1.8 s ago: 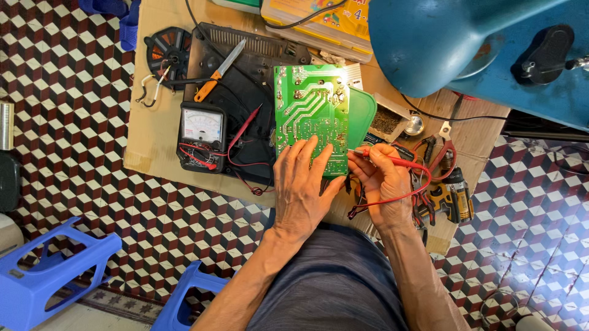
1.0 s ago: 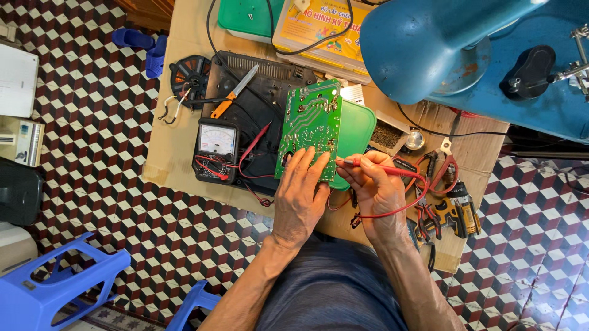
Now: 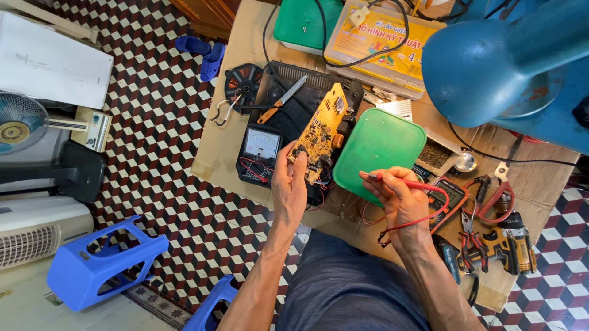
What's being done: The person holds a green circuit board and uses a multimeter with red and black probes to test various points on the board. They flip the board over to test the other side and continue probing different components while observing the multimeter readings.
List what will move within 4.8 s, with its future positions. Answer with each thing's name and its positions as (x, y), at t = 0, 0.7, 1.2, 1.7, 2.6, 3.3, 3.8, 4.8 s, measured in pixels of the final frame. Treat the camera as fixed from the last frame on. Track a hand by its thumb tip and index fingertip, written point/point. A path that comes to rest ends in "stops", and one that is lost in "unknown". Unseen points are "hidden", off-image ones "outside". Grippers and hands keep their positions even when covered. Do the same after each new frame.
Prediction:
green and yellow circuit board: (319, 133) (309, 127) (308, 127) (312, 128) (314, 128) (356, 131) (373, 136) (377, 135)
red multimeter probe: (403, 183) (409, 184) (411, 185) (411, 184) (409, 185) (424, 191) (450, 194) (426, 194)
left hand: (302, 156)/(303, 143) (283, 150)/(284, 140) (279, 151)/(283, 139) (282, 150)/(289, 140) (285, 152)/(293, 145) (350, 176)/(341, 158) (386, 193)/(391, 162) (389, 189)/(389, 170)
right hand: (389, 175)/(387, 174) (391, 178)/(390, 176) (393, 179)/(390, 176) (393, 179)/(392, 176) (391, 180)/(389, 176) (408, 183)/(407, 179) (439, 184)/(440, 179) (411, 183)/(414, 177)

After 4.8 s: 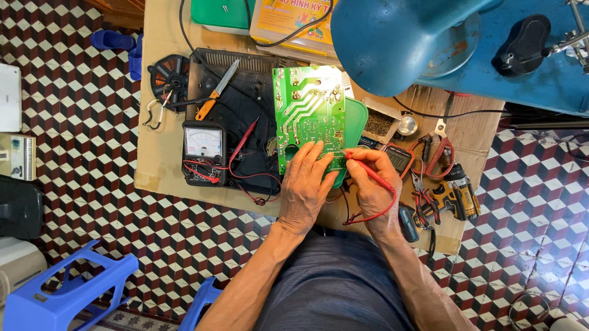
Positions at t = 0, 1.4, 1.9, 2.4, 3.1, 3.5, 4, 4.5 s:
green and yellow circuit board: (310, 120) (309, 121) (306, 126) (299, 136) (233, 137) (219, 142) (222, 140) (236, 133)
red multimeter probe: (368, 171) (379, 172) (352, 170) (336, 169) (228, 213) (207, 221) (264, 209) (273, 224)
left hand: (332, 172)/(329, 154) (332, 175)/(330, 147) (330, 178)/(328, 152) (316, 191)/(312, 158) (218, 180)/(236, 175) (198, 184)/(213, 172) (186, 178)/(202, 166) (200, 167)/(218, 156)
right hand: (352, 163)/(354, 156) (363, 159)/(361, 154) (341, 162)/(337, 159) (327, 169)/(325, 158) (231, 211)/(231, 183) (211, 219)/(203, 191) (255, 202)/(261, 184) (262, 213)/(268, 198)

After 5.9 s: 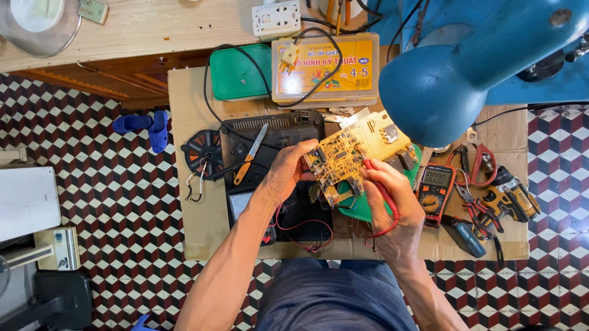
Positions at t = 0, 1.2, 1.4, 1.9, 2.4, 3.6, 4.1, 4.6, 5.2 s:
green and yellow circuit board: (360, 156) (363, 148) (365, 149) (370, 147) (371, 148) (370, 149) (370, 148) (371, 148) (374, 155)
red multimeter probe: (378, 182) (366, 171) (367, 170) (371, 164) (374, 163) (376, 161) (379, 163) (378, 162) (382, 178)
left hand: (309, 142)/(321, 153) (312, 135)/(325, 147) (314, 131)/(326, 145) (320, 125)/(331, 144) (322, 121)/(335, 141) (323, 124)/(335, 143) (325, 123)/(337, 141) (325, 124)/(339, 138) (334, 141)/(343, 155)
right hand: (367, 184)/(370, 171) (354, 166)/(357, 160) (356, 166)/(355, 154) (359, 162)/(360, 152) (361, 159)/(363, 149) (365, 159)/(364, 149) (366, 158)/(367, 150) (366, 157)/(368, 149) (368, 172)/(369, 165)

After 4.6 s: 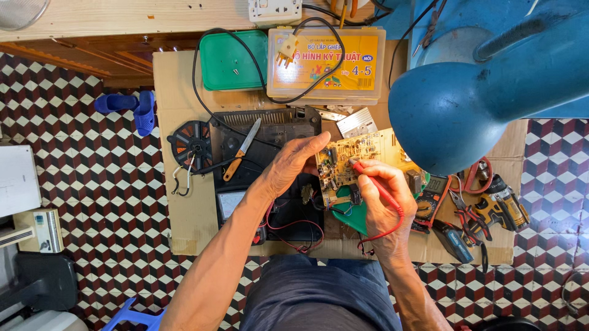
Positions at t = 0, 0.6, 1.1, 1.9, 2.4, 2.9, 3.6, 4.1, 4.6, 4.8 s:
green and yellow circuit board: (369, 165) (372, 177) (371, 183) (334, 149) (363, 204) (371, 198) (377, 204) (371, 207) stops
red multimeter probe: (375, 185) (379, 206) (387, 227) (418, 296) (456, 234) (426, 183) (434, 186) stops
left hand: (321, 138)/(335, 150) (330, 161)/(339, 173) (328, 173)/(338, 171) (279, 141)/(299, 136) (362, 166)/(372, 160) (363, 165)/(357, 144) (371, 160)/(366, 148) (377, 164)/(370, 153) (374, 168)/(379, 157) (375, 167)/(377, 157)
right hand: (363, 178)/(366, 170) (365, 197)/(366, 190) (374, 220)/(374, 208) (405, 282)/(408, 269) (431, 222)/(438, 208) (406, 182)/(404, 173) (407, 186)/(407, 173) stops

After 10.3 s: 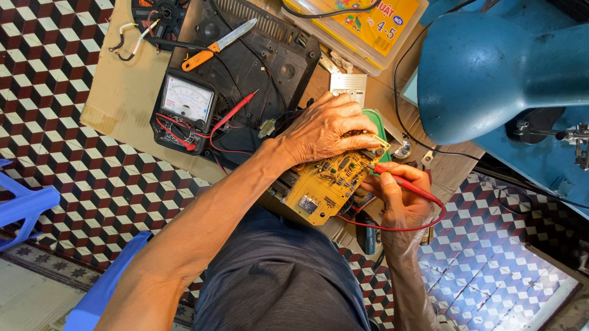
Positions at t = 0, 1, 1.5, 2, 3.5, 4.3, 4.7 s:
green and yellow circuit board: (328, 173) (330, 173) (330, 172) (331, 172) (329, 180) (349, 168) (351, 165)
red multimeter probe: (404, 183) (405, 184) (405, 182) (405, 181) (345, 231) (403, 209) (392, 217)
left hand: (369, 148)/(374, 141) (369, 148)/(378, 143) (369, 147)/(380, 146) (373, 150)/(373, 135) (364, 137)/(364, 130) (356, 106)/(347, 105) (350, 108)/(339, 103)
right hand: (388, 175)/(392, 168) (391, 175)/(394, 170) (391, 175)/(394, 168) (392, 175)/(395, 168) (333, 223)/(326, 218) (391, 195)/(379, 210) (400, 249)/(390, 243)

